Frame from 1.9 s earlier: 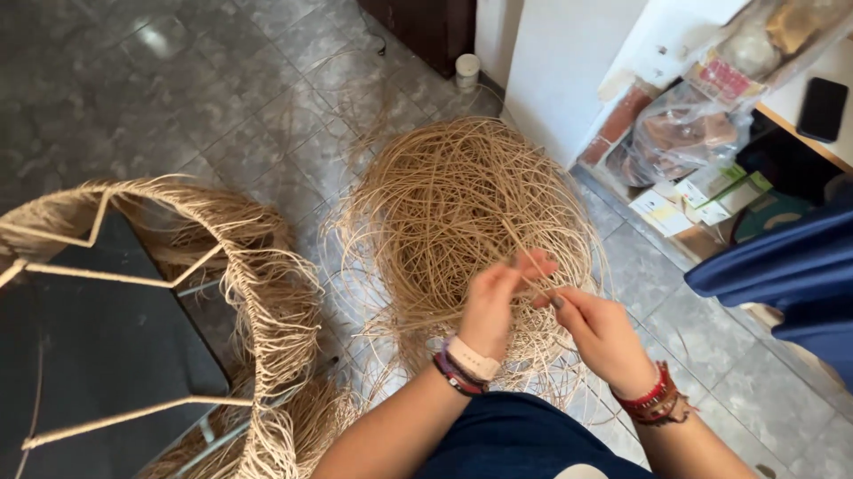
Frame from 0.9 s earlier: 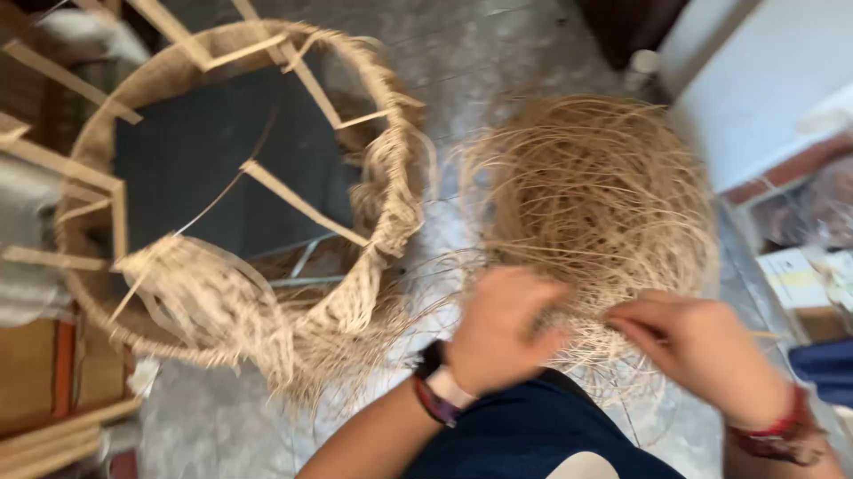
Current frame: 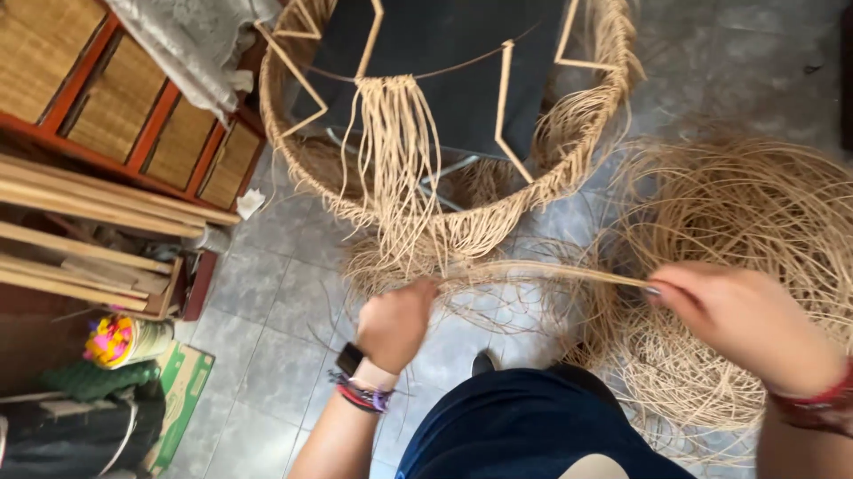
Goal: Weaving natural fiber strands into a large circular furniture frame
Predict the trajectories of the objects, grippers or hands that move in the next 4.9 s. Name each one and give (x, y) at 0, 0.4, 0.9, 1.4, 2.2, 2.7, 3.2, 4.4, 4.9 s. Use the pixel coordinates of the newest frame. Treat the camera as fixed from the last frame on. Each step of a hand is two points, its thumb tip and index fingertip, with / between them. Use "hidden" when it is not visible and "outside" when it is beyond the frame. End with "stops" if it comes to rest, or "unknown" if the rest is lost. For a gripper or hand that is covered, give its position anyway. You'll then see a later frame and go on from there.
long tan fiber strand: (533, 269) (498, 269) (483, 263) (494, 213) (512, 147) (474, 133) (434, 59) (476, 83) (467, 103)
left hand: (449, 299)/(442, 281) (408, 294)/(396, 302) (404, 301)/(412, 293) (421, 259)/(416, 260) (504, 157)/(498, 156) (441, 164)/(445, 164) (462, 114)/(458, 93) (473, 80)/(463, 69) (472, 148)/(482, 144)
right hand: (652, 296)/(646, 299) (599, 275)/(593, 278) (563, 258)/(566, 270) (558, 188)/(545, 192) (526, 129)/(510, 140) (527, 100)/(515, 110) (467, 47)/(457, 48) (489, 87)/(483, 86) (471, 96)/(471, 98)

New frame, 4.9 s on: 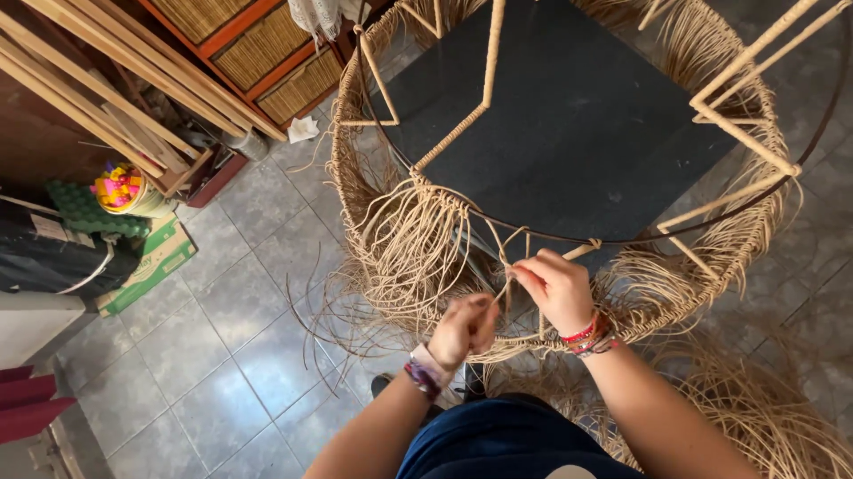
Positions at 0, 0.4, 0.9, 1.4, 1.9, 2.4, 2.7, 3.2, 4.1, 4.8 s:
long tan fiber strand: (507, 266) (506, 266) (501, 274) (493, 269) (497, 270) (491, 263) (491, 266) (487, 258) (487, 261) (508, 244)
left hand: (483, 311)/(495, 315) (513, 308)/(516, 325) (505, 334)/(504, 337) (506, 328)/(524, 324) (509, 319)/(509, 315) (483, 351)/(473, 356) (476, 352)/(470, 358) (498, 347)/(486, 341) (454, 321)/(450, 314) (491, 219)/(495, 218)
right hand: (512, 269)/(511, 269) (508, 265)/(503, 271) (502, 265)/(496, 272) (492, 262)/(488, 267) (492, 261)/(488, 268) (488, 261)/(484, 270) (489, 261)/(483, 268) (485, 257)/(479, 266) (483, 257)/(474, 263) (514, 251)/(501, 252)

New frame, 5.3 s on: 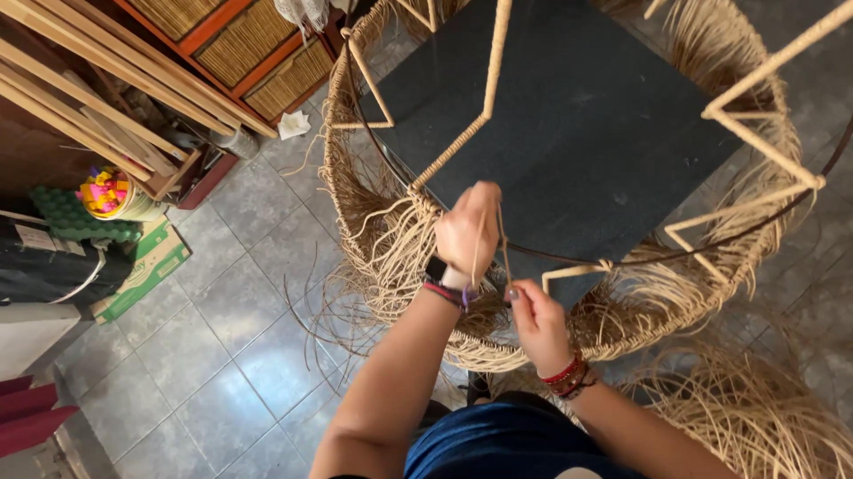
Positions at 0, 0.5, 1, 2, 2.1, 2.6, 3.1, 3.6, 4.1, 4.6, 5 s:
long tan fiber strand: (505, 250) (504, 252) (497, 262) (476, 271) stops
left hand: (496, 202)/(499, 201) (485, 220)/(489, 215) (488, 298)/(500, 303) outside outside outside outside outside outside outside outside
right hand: (517, 296)/(505, 297) (511, 312)/(497, 315) (504, 257)/(503, 242) outside outside outside outside outside outside outside outside

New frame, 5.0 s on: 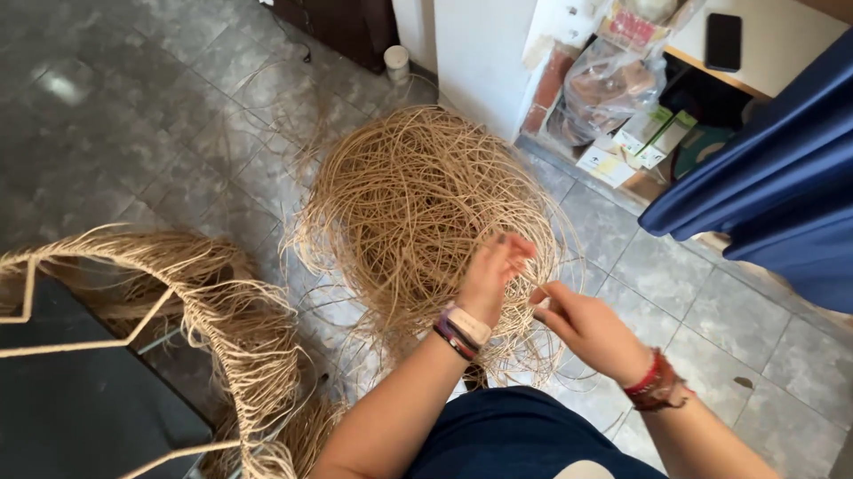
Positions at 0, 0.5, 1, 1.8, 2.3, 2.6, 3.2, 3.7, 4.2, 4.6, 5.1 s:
long tan fiber strand: (530, 286) (538, 332) (521, 296) (541, 291) (525, 296) (470, 249) (479, 288) (484, 299) (537, 332) (452, 322) (298, 463)
left hand: (507, 238)/(522, 242) (506, 264)/(511, 286) (442, 220)/(452, 226) (526, 263)/(548, 265) (497, 268)/(522, 274) (474, 259)/(498, 270) (467, 268)/(485, 261) (425, 257)/(438, 247) (540, 348)/(528, 297) (378, 384)/(366, 366) outside
right hand: (544, 311)/(538, 299) (560, 319)/(547, 332) (589, 336)/(591, 357) (559, 312)/(562, 335) (538, 317)/(544, 338) (534, 330)/(541, 354) (545, 322)/(531, 337) (570, 330)/(552, 346) (542, 333)/(540, 340) (552, 304)/(539, 296) (345, 415)/(363, 404)

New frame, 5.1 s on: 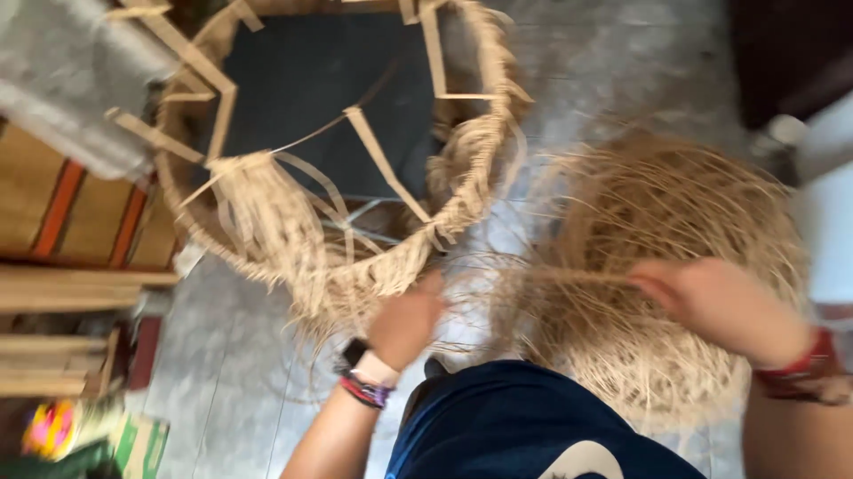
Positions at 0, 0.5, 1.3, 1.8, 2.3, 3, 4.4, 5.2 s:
long tan fiber strand: (553, 275) (386, 299) (342, 258) (332, 224) (328, 192) (313, 160) (339, 146) (334, 167)
left hand: (458, 303)/(450, 286) (330, 337)/(324, 295) (285, 319)/(272, 318) (323, 248)/(310, 250) (286, 229)/(290, 222) (287, 190)/(276, 175) (328, 134)/(316, 134) (357, 183)/(367, 186)
right hand: (631, 291)/(636, 301) (440, 287)/(450, 298) (377, 238)/(390, 245) (363, 198)/(350, 204) (381, 156)/(360, 166) (354, 124)/(346, 133) (356, 152)/(350, 156) (335, 158)/(333, 163)

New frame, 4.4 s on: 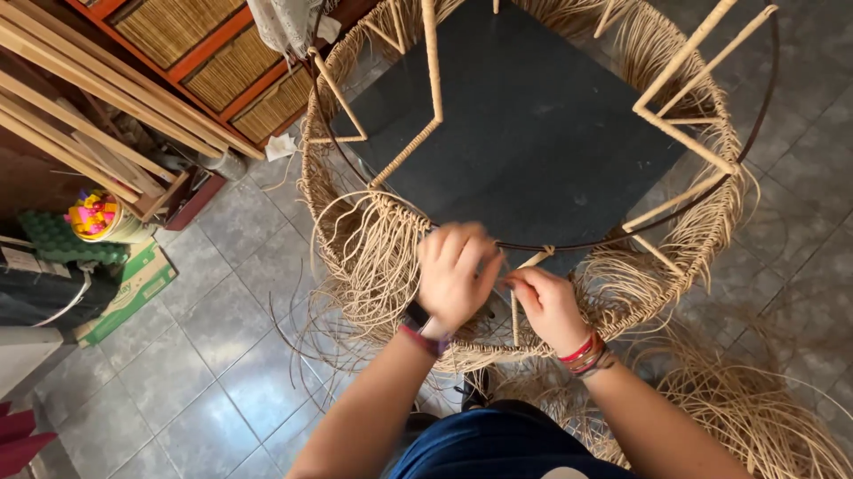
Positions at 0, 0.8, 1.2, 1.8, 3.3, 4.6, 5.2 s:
long tan fiber strand: (503, 273) (480, 281) (476, 284) (475, 281) (470, 282) (472, 261) (480, 240)
left hand: (503, 260)/(493, 254) (491, 315)/(497, 323) (477, 332)/(485, 344) (488, 320)/(496, 324) (475, 356)/(477, 375) (472, 288)/(463, 277) (468, 202)/(470, 202)
right hand: (513, 283)/(503, 281) (488, 277)/(482, 279) (480, 276)/(472, 278) (479, 279)/(471, 279) (477, 279)/(467, 283) (481, 283)/(471, 278) (491, 277)/(481, 281)

